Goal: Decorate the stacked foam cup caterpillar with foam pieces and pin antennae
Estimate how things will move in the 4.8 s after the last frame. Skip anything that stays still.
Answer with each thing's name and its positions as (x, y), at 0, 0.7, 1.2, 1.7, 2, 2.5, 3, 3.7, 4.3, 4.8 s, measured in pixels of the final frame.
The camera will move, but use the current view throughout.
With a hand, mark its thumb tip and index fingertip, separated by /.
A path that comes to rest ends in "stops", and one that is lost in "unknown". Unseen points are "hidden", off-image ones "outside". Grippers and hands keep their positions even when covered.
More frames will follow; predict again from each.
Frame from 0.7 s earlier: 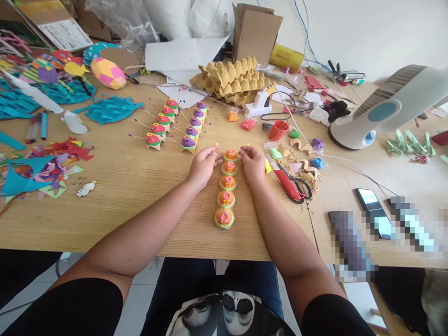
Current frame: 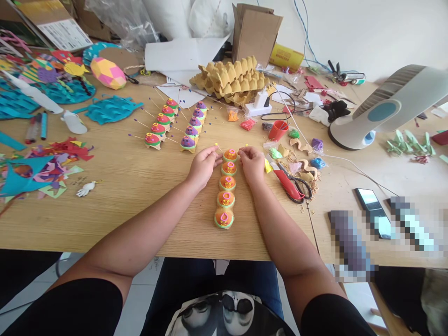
left hand: (216, 153)/(220, 146) (215, 153)/(220, 147) (216, 153)/(220, 147) (216, 153)/(220, 146) (216, 153)/(220, 146) (217, 152)/(220, 147) (217, 152)/(220, 146) (216, 152)/(219, 146) (207, 143)/(208, 134) (218, 149)/(215, 146)
right hand: (239, 151)/(239, 151) (239, 151)/(239, 151) (239, 150)/(240, 149) (239, 150)/(241, 152) (239, 150)/(240, 153) (238, 150)/(239, 153) (238, 150)/(239, 153) (246, 154)/(242, 147) (257, 147)/(259, 145) (298, 138)/(287, 131)

